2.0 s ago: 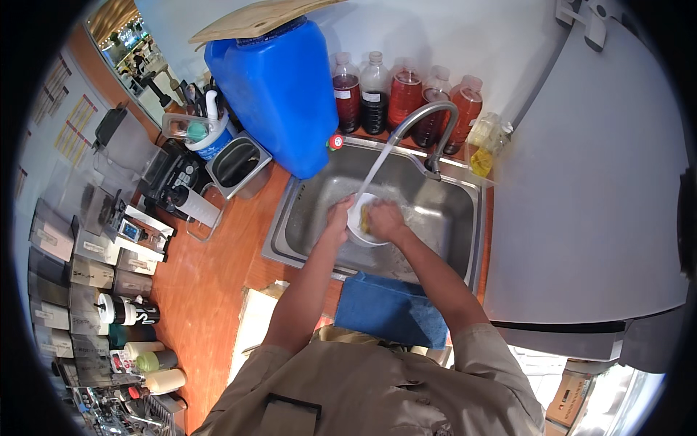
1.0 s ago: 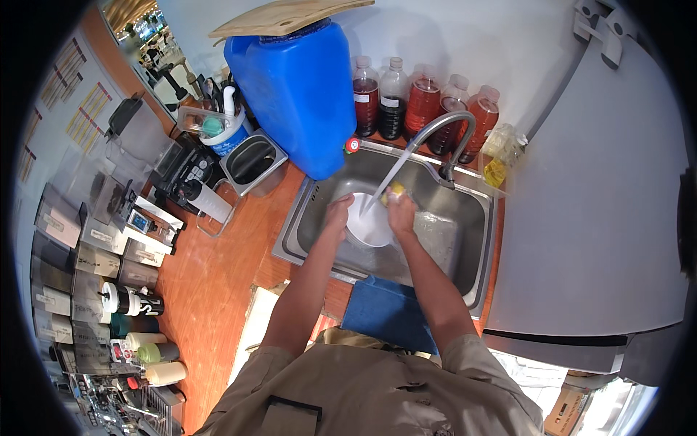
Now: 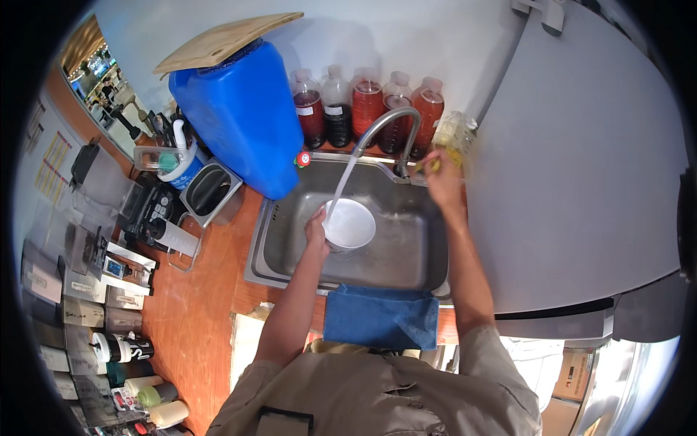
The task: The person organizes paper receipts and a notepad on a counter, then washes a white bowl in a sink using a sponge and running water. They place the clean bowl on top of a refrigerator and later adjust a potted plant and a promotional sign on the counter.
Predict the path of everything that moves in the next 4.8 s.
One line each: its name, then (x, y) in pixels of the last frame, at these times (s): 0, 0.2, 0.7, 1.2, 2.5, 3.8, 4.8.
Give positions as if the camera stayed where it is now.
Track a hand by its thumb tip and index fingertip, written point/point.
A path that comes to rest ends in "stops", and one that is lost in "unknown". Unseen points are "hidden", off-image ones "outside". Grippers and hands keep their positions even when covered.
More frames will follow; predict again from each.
white bowl: (348, 223) (350, 220) (330, 221) (335, 226) (348, 217) (330, 212) (345, 211)
yellow sponge: (432, 165) (438, 167) (451, 173) stops
left hand: (324, 210)/(327, 203) (324, 208)/(327, 201) (311, 204)/(314, 201) (332, 199)/(326, 196) (322, 200)/(327, 198) (312, 202)/(314, 196) (349, 226)/(368, 215)
right hand: (422, 166)/(424, 162) (435, 159)/(435, 153) (315, 237)/(314, 234) (332, 211)/(327, 208) (328, 222)/(332, 220) (329, 229)/(332, 230) (393, 184)/(403, 177)

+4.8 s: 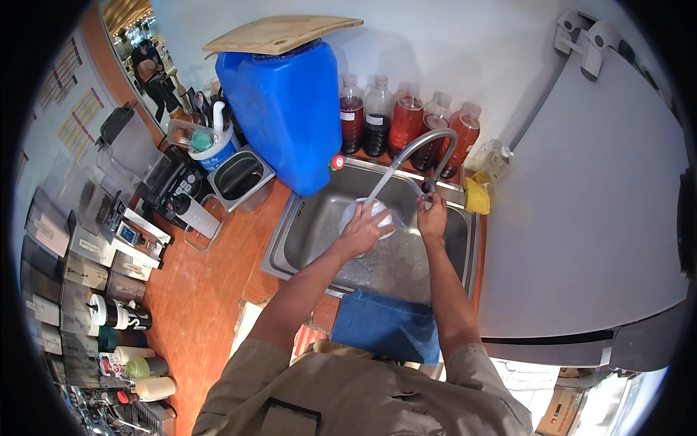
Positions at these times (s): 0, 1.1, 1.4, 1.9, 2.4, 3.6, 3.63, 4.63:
white bowl: (369, 219) (382, 250) (373, 247) (414, 270) hidden hidden hidden hidden
left hand: (371, 235)/(391, 227) (361, 226)/(370, 233) (365, 230)/(374, 232) (365, 238)/(368, 241) (372, 249)/(376, 250) (377, 238)/(382, 237) (377, 237)/(382, 236) (358, 207)/(365, 210)
right hand: (419, 200)/(429, 195) (406, 237)/(406, 234) (389, 273)/(374, 236) (430, 255)/(397, 236) unknown

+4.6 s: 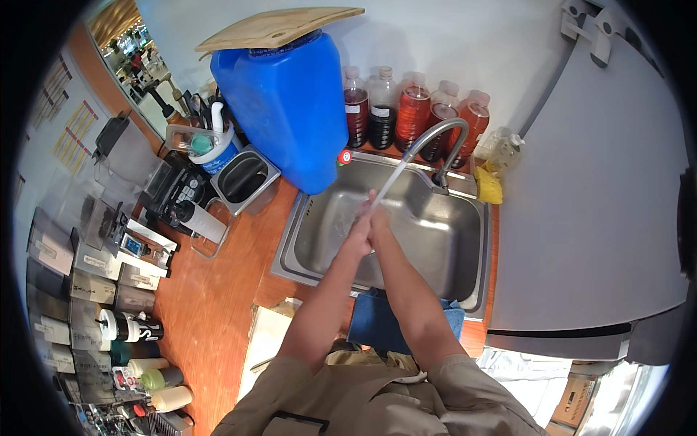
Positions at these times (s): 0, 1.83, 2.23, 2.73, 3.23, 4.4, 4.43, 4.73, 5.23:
left hand: (368, 201)/(375, 205) (362, 223)/(355, 208) (405, 319)/(415, 295) (387, 274)/(407, 278) (405, 345)/(419, 334) outside outside outside outside
right hand: (366, 198)/(360, 201) (427, 240)/(426, 232) (414, 305)/(423, 288) (463, 310)/(456, 291) (446, 361)/(456, 350) outside outside outside outside

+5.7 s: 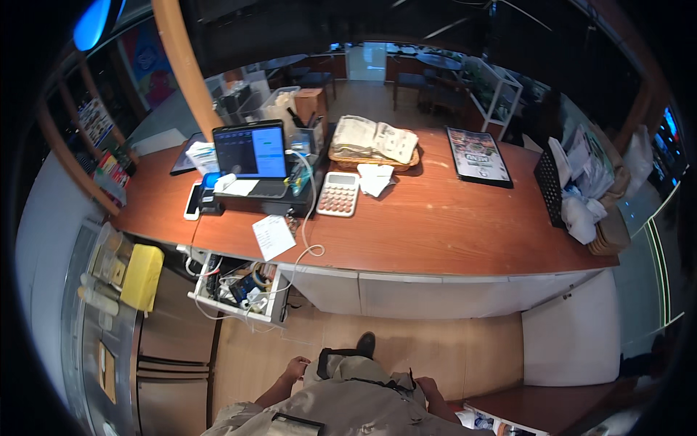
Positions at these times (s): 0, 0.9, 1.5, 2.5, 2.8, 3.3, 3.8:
white swing door with wooden slats: (570, 332) (570, 332) (573, 322) (549, 386) (549, 395) (560, 397) hidden
left hand: (308, 364)/(311, 363) (384, 333)/(382, 336) (392, 343)/(385, 345) unknown
right hand: (412, 383)/(412, 383) (597, 304)/(602, 303) (600, 296)/(611, 294) (568, 383)/(578, 387) (581, 390)/(592, 392) (593, 388)/(597, 397) (618, 352)/(619, 354)

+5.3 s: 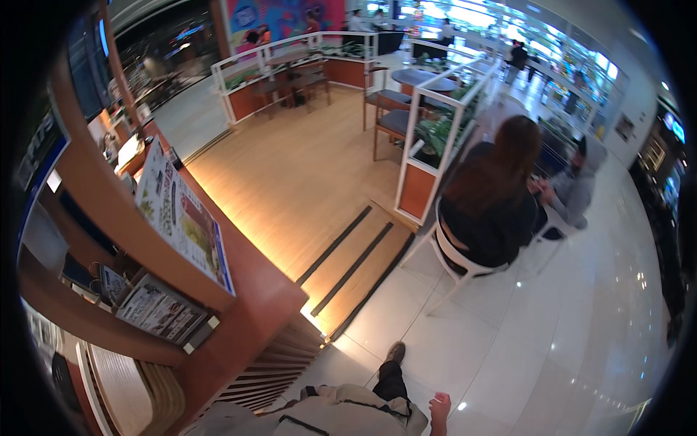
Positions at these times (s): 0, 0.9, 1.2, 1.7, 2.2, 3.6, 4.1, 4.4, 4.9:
right hand: (430, 400)/(436, 392) (343, 51)/(334, 57) (354, 34)/(338, 32) (325, 13)/(315, 7) (283, 26)/(277, 27) (254, 72)/(254, 73) (252, 90)/(253, 92) (251, 98)/(251, 100) (257, 86)/(258, 87)

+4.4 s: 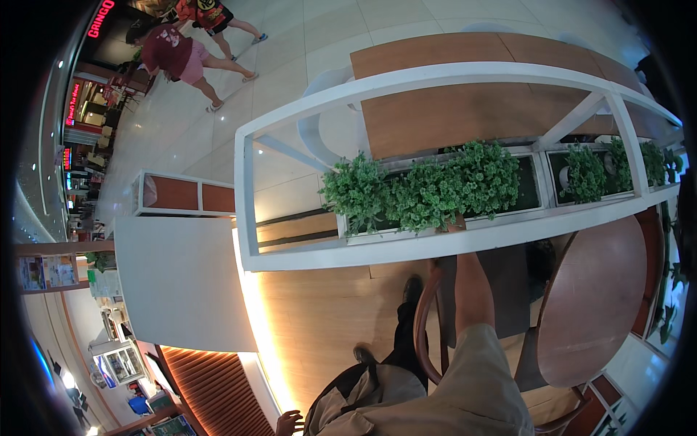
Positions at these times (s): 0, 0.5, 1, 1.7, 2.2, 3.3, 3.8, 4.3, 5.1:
small leafy potted plant: (485, 177) (486, 176) (488, 171) (515, 210) (513, 292) (262, 430) outside outside outside
small leafy potted plant: (427, 195) (427, 195) (427, 195) (449, 200) (480, 176) (294, 312) hidden hidden hidden
left hand: (296, 414)/(298, 410) (304, 406)/(305, 402) (405, 223)/(388, 217) (421, 217)/(417, 199) (458, 193)/(449, 174) (335, 389)/(322, 363) outside outside outside
right hand: (442, 213)/(443, 210) (483, 204)/(484, 199) (487, 192)/(488, 188) (502, 225)/(507, 221) (502, 293)/(505, 288) (364, 408)/(357, 389) outside/(297, 426) outside outside/(206, 435)

